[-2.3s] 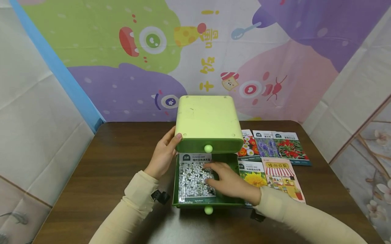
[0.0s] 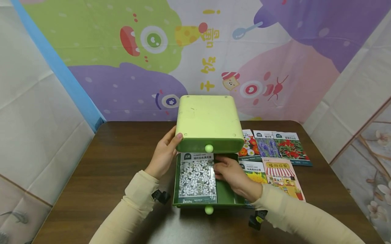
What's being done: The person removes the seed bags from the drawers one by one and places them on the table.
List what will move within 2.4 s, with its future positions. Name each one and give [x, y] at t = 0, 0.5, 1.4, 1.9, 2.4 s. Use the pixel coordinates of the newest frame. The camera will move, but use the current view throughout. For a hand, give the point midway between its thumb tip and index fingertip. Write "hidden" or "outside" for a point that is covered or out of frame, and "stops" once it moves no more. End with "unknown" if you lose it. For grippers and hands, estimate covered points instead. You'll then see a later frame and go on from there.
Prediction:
white-flower seed packet: [198, 178] [197, 178] [204, 177] [210, 188] [211, 199]
right hand: [213, 160] [208, 167] [218, 169] [220, 179] [221, 184]

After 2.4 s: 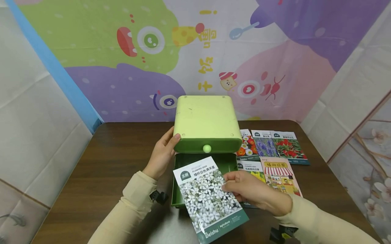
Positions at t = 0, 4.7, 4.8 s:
white-flower seed packet: [209, 199] hidden [312, 182]

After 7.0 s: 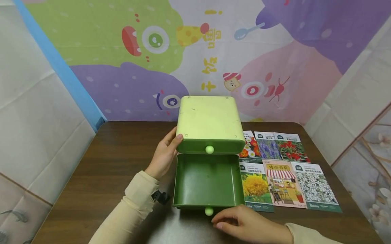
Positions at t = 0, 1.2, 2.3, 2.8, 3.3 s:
green drawer with round knob: [209, 183] [209, 182] [209, 169] [208, 163] [208, 161]
right hand: [212, 218] [203, 207] [202, 178] [202, 166] [202, 163]

